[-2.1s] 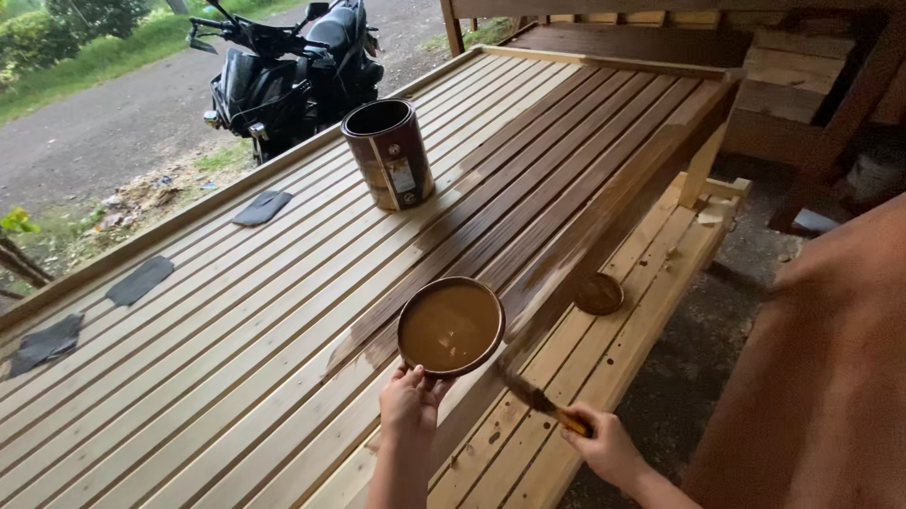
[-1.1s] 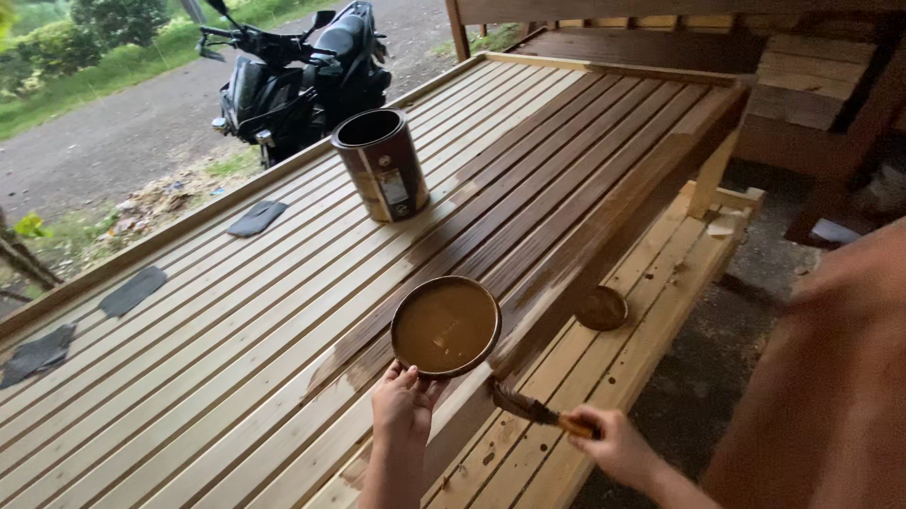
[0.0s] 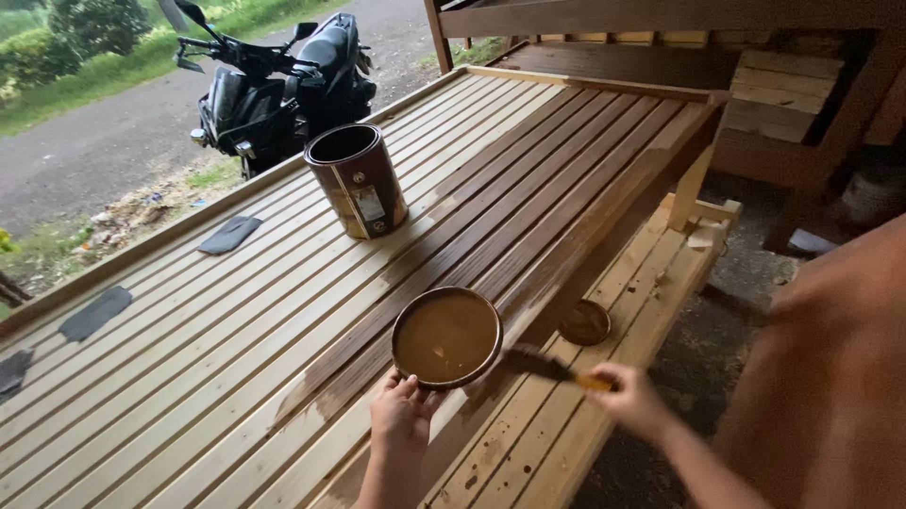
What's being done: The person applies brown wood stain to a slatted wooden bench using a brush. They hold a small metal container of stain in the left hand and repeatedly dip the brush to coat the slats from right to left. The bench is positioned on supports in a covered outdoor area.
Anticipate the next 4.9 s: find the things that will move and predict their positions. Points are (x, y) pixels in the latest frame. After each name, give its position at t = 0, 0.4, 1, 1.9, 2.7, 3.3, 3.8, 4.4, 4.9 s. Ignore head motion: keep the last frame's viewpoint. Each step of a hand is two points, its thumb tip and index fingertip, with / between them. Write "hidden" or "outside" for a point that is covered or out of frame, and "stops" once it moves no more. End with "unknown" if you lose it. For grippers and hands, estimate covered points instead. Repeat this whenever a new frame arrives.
paintbrush with orange and black handle: (561, 373) (623, 301) (562, 398) (552, 419) (541, 448) (549, 430) (546, 437) (611, 354) (628, 316)
right hand: (578, 392)/(572, 382) (622, 316)/(627, 308) (575, 415)/(576, 420) (568, 437)/(562, 429) (555, 467)/(553, 463) (563, 454)/(563, 448) (557, 455)/(554, 451) (622, 366)/(624, 364) (634, 335)/(635, 329)

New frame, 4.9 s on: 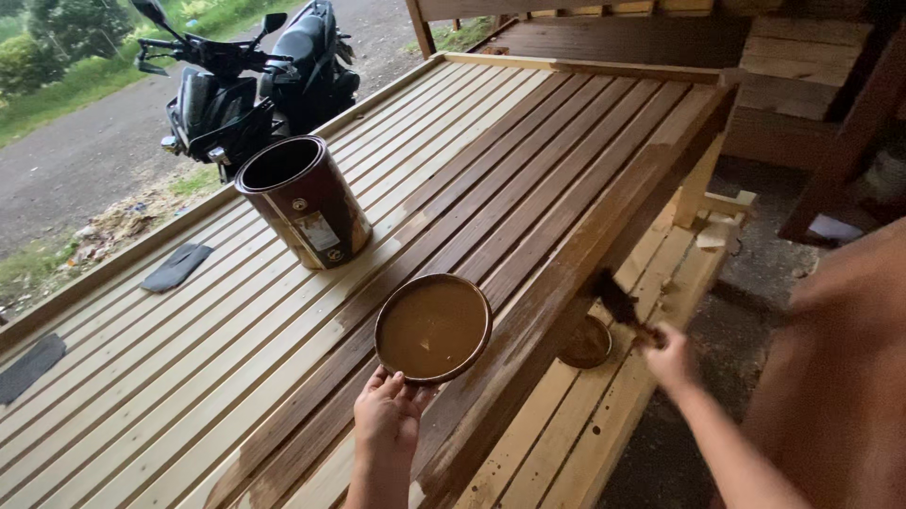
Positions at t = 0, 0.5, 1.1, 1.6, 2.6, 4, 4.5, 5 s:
round shallow metal stain dish: (433, 329) (457, 332) (433, 337) (449, 337) (441, 340) (401, 366) (384, 355) (397, 354)
paintbrush with orange and black handle: (627, 312) (561, 451) (622, 312) (562, 433) (543, 436) (553, 423) (602, 279) (545, 383)
left hand: (395, 372)/(395, 355) (419, 374)/(423, 354) (394, 381)/(396, 361) (408, 380)/(412, 361) (400, 386)/(404, 363) (366, 414)/(366, 395) (352, 410)/(352, 389) (363, 408)/(366, 386)
right hand: (634, 333)/(636, 326) (582, 463)/(578, 459) (621, 325)/(627, 327) (581, 462)/(580, 456) (560, 473)/(564, 468) (580, 474)/(581, 462) (608, 308)/(607, 275) (573, 411)/(560, 384)

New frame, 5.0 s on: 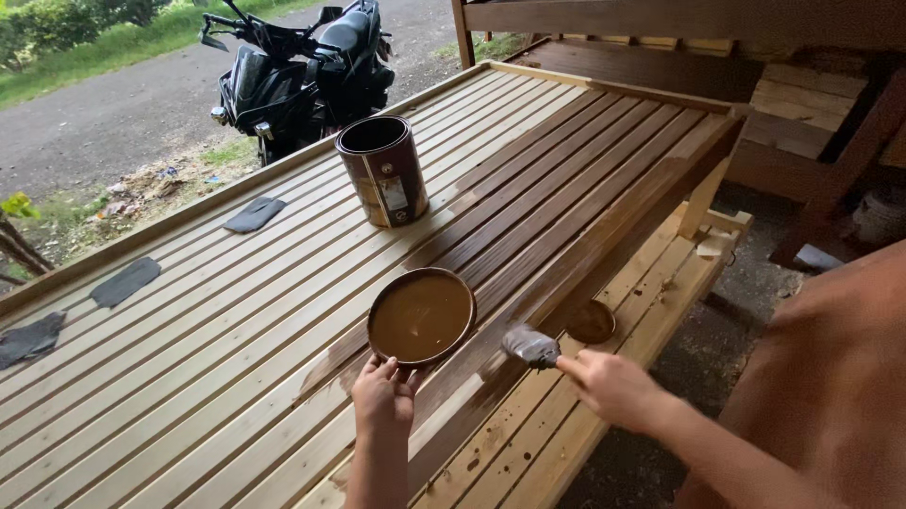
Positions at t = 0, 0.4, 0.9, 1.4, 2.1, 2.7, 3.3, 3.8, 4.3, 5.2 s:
round shallow metal stain dish: (422, 317) (406, 311) (412, 306) (411, 309) (399, 308) (394, 311) (394, 323) (377, 324) (358, 327) (333, 362)
paintbrush with orange and black handle: (548, 355) (524, 357) (604, 292) (508, 378) (613, 241) (574, 279) (525, 372) (444, 439) (521, 342) (480, 384)
left hand: (389, 358)/(392, 341) (376, 352)/(378, 333) (380, 346)/(385, 331) (380, 349)/(383, 333) (371, 348)/(371, 331) (367, 355)/(366, 342) (365, 365)/(363, 347) (343, 365)/(346, 346) (325, 372)/(328, 350) (300, 410)/(303, 390)
right hand: (569, 379)/(560, 357) (559, 349)/(554, 357) (623, 292)/(623, 297) (534, 374)/(533, 381) (616, 253)/(622, 247) (609, 293)/(588, 283) (550, 397)/(537, 380) (467, 445)/(463, 441) (527, 344)/(531, 343) (486, 383)/(490, 389)

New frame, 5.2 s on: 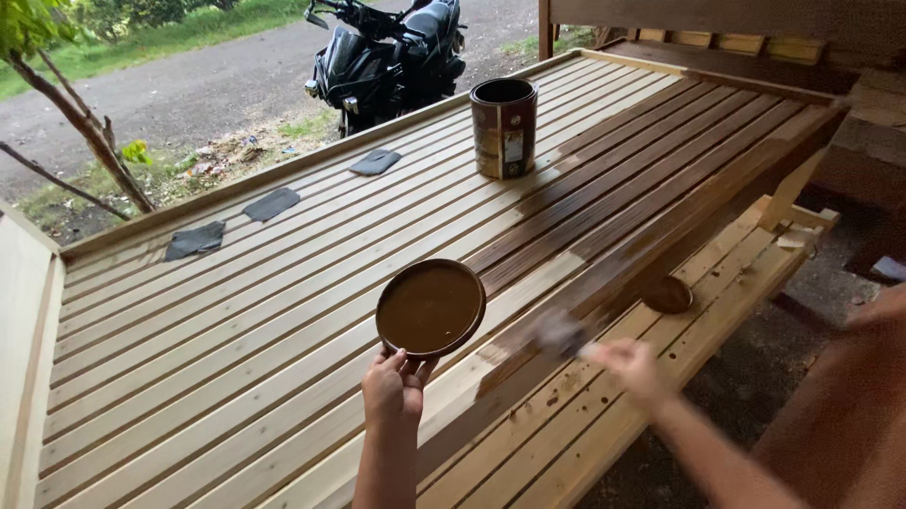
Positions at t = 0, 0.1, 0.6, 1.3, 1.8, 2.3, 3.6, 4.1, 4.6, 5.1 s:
round shallow metal stain dish: (430, 310) (430, 311) (418, 323) (397, 332) (385, 335) (367, 334) (296, 348) (328, 340) (358, 331) (402, 314)
paintbrush with orange and black handle: (578, 344) (516, 398) (621, 331) (528, 389) (475, 424) (475, 397) (380, 423) (581, 321) (477, 408) (661, 308)
left hand: (399, 350)/(401, 333) (398, 351)/(399, 335) (383, 363)/(387, 344) (360, 374)/(364, 356) (348, 378)/(355, 357) (330, 380)/(336, 361) (264, 402)/(268, 382) (294, 388)/(298, 366) (319, 378)/(324, 360) (369, 356)/(372, 337)
right hand: (586, 342)/(587, 350) (535, 402)/(529, 410) (623, 336)/(638, 346) (541, 391)/(551, 404) (496, 434)/(495, 423) (492, 364)/(496, 380) (355, 415)/(368, 433) (577, 291)/(580, 309) (482, 376)/(488, 390) (666, 277)/(673, 294)

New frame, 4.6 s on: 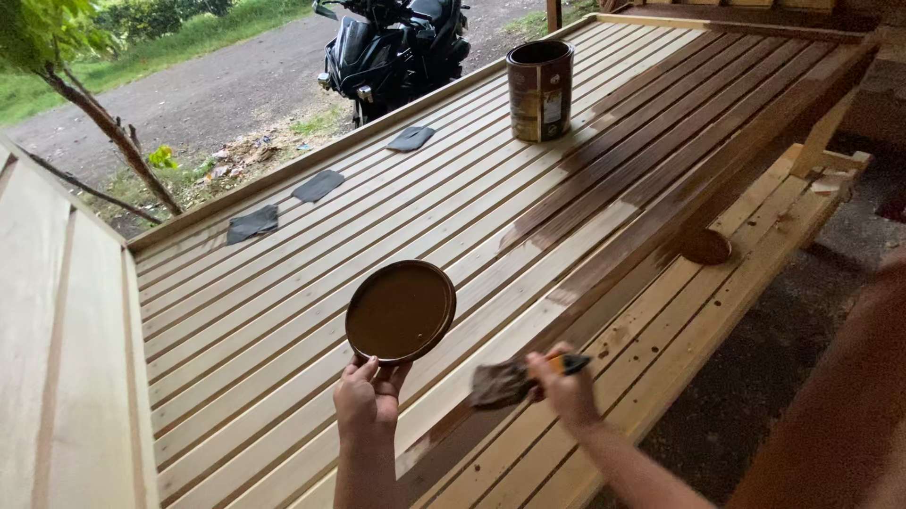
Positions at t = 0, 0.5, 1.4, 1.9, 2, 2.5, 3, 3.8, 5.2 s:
round shallow metal stain dish: (401, 312) (442, 293) (438, 293) (406, 317) (390, 323) (372, 308) (439, 289) (449, 290) (473, 318)
paintbrush with orange and black handle: (527, 376) (704, 264) (652, 248) (519, 377) (485, 408) (472, 374) (655, 269) (644, 276) (698, 305)
left hand: (369, 359)/(370, 343) (415, 335)/(414, 317) (415, 339)/(411, 323) (381, 367)/(378, 347) (366, 374)/(363, 352) (346, 358)/(343, 339) (415, 335)/(412, 321) (421, 333)/(419, 317) (443, 355)/(441, 339)
right hand: (529, 345)/(536, 358) (708, 232)/(716, 248) (631, 254)/(648, 247) (514, 413)/(519, 404) (471, 449)/(484, 437) (467, 349)/(471, 355) (662, 244)/(663, 255) (636, 284)/(629, 280) (734, 291)/(713, 295)

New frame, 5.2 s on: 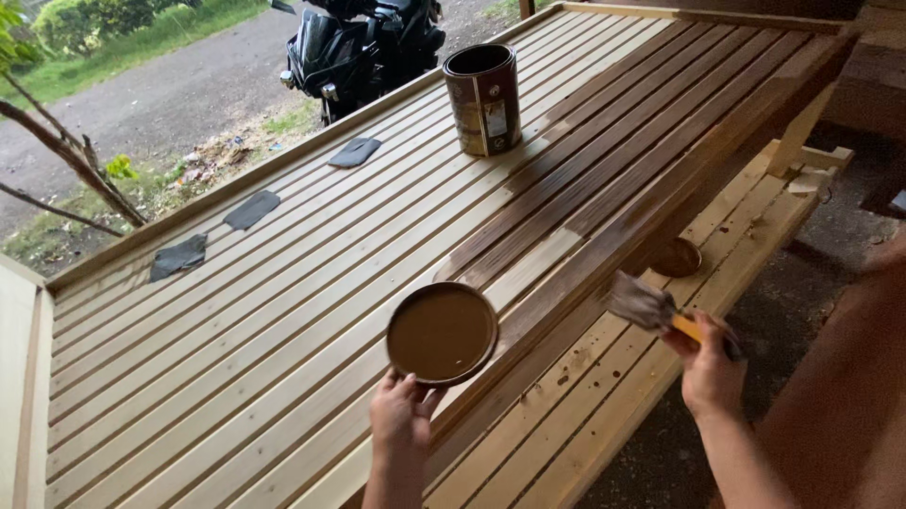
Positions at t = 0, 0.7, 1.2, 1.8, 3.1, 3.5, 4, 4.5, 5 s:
round shallow metal stain dish: (442, 334) (532, 322) (516, 319) (465, 339) (463, 333) (466, 324) (462, 327) (459, 318) (448, 313)
paintbrush with orange and black handle: (670, 318) (557, 348) (676, 298) (615, 341) (644, 314) (608, 394) (616, 344) (693, 316) (648, 310)
left hand: (410, 374)/(409, 356) (491, 348)/(494, 332) (478, 355)/(476, 337) (427, 380)/(424, 362) (424, 373)/(422, 351) (428, 362)/(426, 342) (425, 363)/(425, 344) (421, 358)/(422, 341) (413, 357)/(412, 339)
right hand: (705, 304)/(684, 307) (578, 381)/(564, 380) (721, 301)/(708, 297) (621, 350)/(623, 351) (643, 320)/(644, 324) (626, 418)/(620, 406) (610, 357)/(618, 351) (700, 325)/(703, 320) (645, 323)/(654, 312)

